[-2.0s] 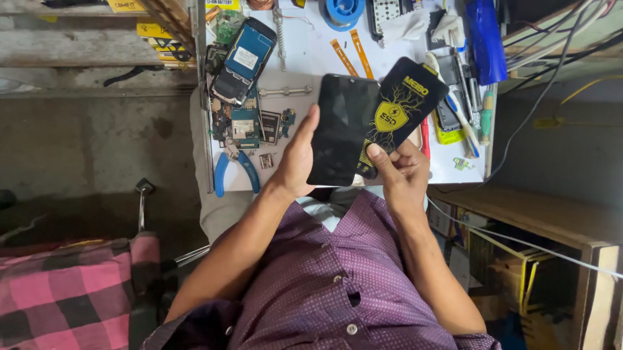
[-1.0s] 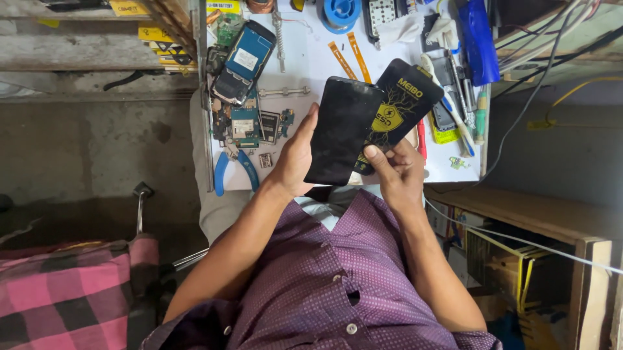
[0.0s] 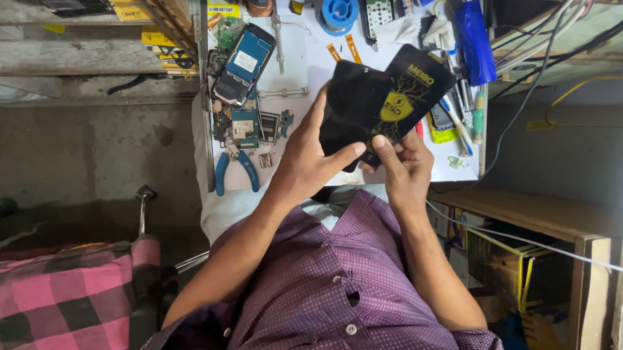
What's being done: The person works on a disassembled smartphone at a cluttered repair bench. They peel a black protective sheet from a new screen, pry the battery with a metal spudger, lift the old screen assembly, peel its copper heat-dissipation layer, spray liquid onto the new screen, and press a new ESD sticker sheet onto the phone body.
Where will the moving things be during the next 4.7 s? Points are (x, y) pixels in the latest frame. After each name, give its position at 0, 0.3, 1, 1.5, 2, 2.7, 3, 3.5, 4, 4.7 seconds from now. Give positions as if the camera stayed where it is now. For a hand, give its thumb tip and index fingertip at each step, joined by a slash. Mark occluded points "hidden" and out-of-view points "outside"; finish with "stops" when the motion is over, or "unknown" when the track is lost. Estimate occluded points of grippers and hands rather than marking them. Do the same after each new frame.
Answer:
black disassembled smartphone: (352, 115) (341, 117) (342, 116) (341, 140) (339, 157) (326, 164) (327, 165) (326, 165) stops
black and yellow MEIBO ESD sheet: (405, 100) (388, 105) (390, 132) (377, 169) (386, 199) (381, 238) (394, 247) (413, 261) (376, 246) (353, 214)
left hand: (360, 148)/(328, 81) (366, 142)/(321, 69) (360, 130)/(344, 106) (354, 146)/(344, 144) (342, 170)/(339, 162) (324, 188)/(326, 181) (324, 189)/(322, 173) (326, 187)/(322, 173) (321, 186)/(321, 175) (319, 182)/(320, 168)
right hand: (379, 137)/(378, 125) (365, 146)/(366, 130) (366, 146)/(375, 128) (361, 162)/(369, 157) (367, 179)/(378, 178) (363, 199)/(373, 196) (368, 207)/(376, 196) (385, 228)/(402, 213) (356, 193)/(366, 189) (347, 194)/(345, 171)

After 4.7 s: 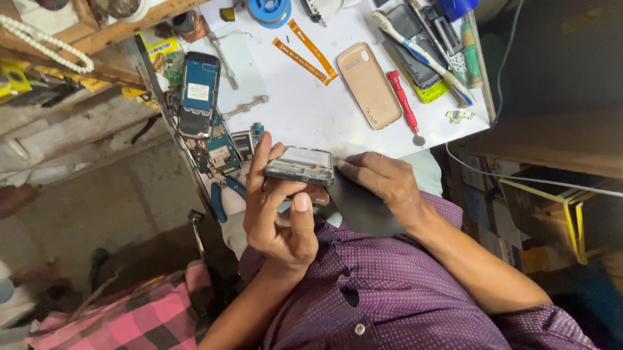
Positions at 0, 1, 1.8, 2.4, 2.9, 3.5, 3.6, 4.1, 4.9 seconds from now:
black disassembled smartphone: (302, 167) (300, 167) (301, 162) (300, 168) (300, 168) (301, 169) (302, 169) (303, 168) (295, 137)
black and yellow MEIBO ESD sheet: (362, 202) (361, 204) (342, 192) (383, 104) (414, 206) (365, 205) (360, 200) (368, 201) (418, 131)
left hand: (301, 192)/(301, 175) (301, 191)/(297, 174) (302, 193)/(299, 170) (301, 197)/(296, 178) (303, 202)/(298, 178) (304, 202)/(299, 181) (305, 203)/(298, 179) (305, 204)/(298, 179) (290, 145)/(274, 134)
right hand: (352, 182)/(341, 161) (345, 189)/(338, 159) (354, 171)/(337, 152) (373, 141)/(378, 126) (378, 192)/(388, 171) (359, 175)/(356, 164) (360, 171)/(352, 160) (362, 175)/(356, 161) (374, 150)/(364, 129)

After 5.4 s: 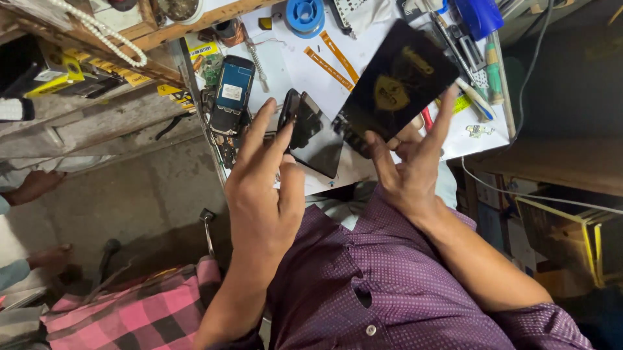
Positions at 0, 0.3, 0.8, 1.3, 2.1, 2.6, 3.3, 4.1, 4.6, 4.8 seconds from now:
black disassembled smartphone: (310, 134) (317, 136) (337, 157) (347, 165) (330, 168) stops
black and yellow MEIBO ESD sheet: (394, 89) (336, 112) (366, 118) (358, 145) (400, 129) (438, 214) (411, 203) (365, 198) (382, 201) (374, 204)
left hand: (284, 161)/(290, 121) (321, 166)/(318, 134) (357, 177)/(347, 155) (347, 183)/(340, 177) (320, 192)/(317, 178) (324, 197)/(321, 176) stops
right hand: (369, 149)/(371, 134) (338, 187)/(346, 139) (366, 155)/(366, 142) (372, 175)/(371, 155) (388, 159)/(395, 136) (407, 190)/(408, 173) (392, 181)/(389, 167) (378, 170)/(358, 158) (373, 174)/(365, 158) (372, 180)/(362, 160)

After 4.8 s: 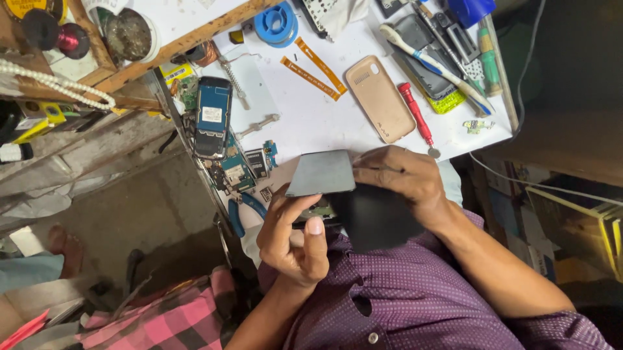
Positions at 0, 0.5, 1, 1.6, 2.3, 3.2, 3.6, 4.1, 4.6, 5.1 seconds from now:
black and yellow MEIBO ESD sheet: (372, 214) (451, 184) (407, 206) (382, 216) (366, 204) (357, 208) (350, 199) (351, 198) (346, 202) (427, 200)
left hand: (315, 216)/(312, 192) (315, 216)/(311, 191) (316, 216)/(312, 191) (316, 215)/(311, 192) (317, 213)/(310, 188) (312, 212)/(310, 184) (310, 208)/(308, 177) (308, 210)/(308, 177) (300, 214)/(307, 176) (296, 208)/(293, 182)
right hand: (369, 188)/(355, 170) (420, 172)/(410, 155) (388, 183)/(380, 169) (375, 185)/(360, 172) (370, 181)/(354, 164) (370, 175)/(350, 160) (370, 181)/(347, 161) (361, 178)/(346, 161) (373, 178)/(343, 163) (400, 172)/(397, 159)

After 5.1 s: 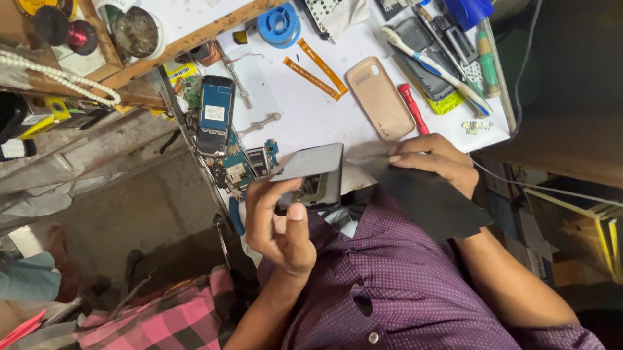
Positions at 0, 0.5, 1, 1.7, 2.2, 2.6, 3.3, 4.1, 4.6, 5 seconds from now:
black disassembled smartphone: (312, 175) (318, 176) (321, 174) (324, 167) (323, 166) (319, 163) (323, 172) (320, 174) (314, 114) (324, 135)
black and yellow MEIBO ESD sheet: (425, 199) (428, 206) (385, 185) (364, 203) (352, 203) (352, 204) (389, 216) (316, 83) stops
left hand: (296, 205)/(293, 180) (310, 210)/(299, 182) (313, 204)/(301, 180) (314, 203)/(306, 180) (312, 204)/(306, 178) (312, 205)/(306, 174) (311, 204)/(306, 175) (312, 200)/(310, 180) (288, 102)/(285, 103) (292, 96)/(295, 94)
right hand: (399, 171)/(397, 158) (391, 183)/(396, 167) (362, 173)/(367, 153) (373, 178)/(362, 163) (368, 183)/(355, 167) (363, 189)/(345, 168) (381, 194)/(373, 174) (361, 120)/(361, 80) (340, 97)/(326, 95) (339, 117)/(326, 94)

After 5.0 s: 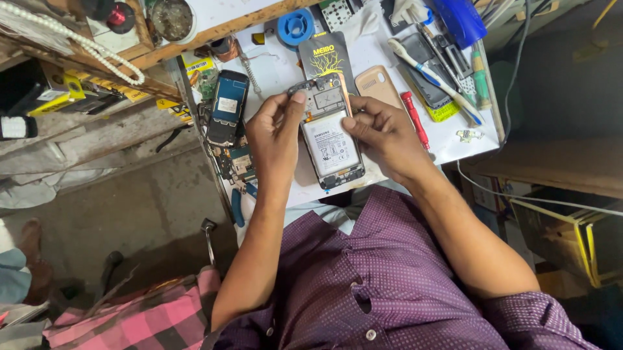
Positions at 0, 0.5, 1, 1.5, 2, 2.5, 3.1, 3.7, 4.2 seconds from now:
black disassembled smartphone: (328, 134) (315, 143) (303, 148) (288, 155) (294, 135) (297, 133) (299, 131) (298, 130) (300, 121)
metal spudger: (439, 56) (439, 56) (439, 56) (439, 56) (439, 56) (439, 56) (437, 41) (447, 24) (436, 93)
left hand: (301, 94)/(303, 94) (294, 114)/(280, 105) (262, 132)/(272, 114) (255, 142)/(293, 115) (253, 122)/(300, 100) (256, 120)/(301, 97) (260, 117)/(302, 94) (257, 116)/(301, 92) (253, 108)/(301, 75)
right hand: (344, 117)/(332, 97) (335, 130)/(324, 111) (325, 136)/(318, 121) (334, 175)/(327, 153) (454, 118)/(459, 105) (468, 78)/(470, 58) (437, 45)/(449, 38) (465, 43)/(463, 23) (426, 100)/(442, 80)

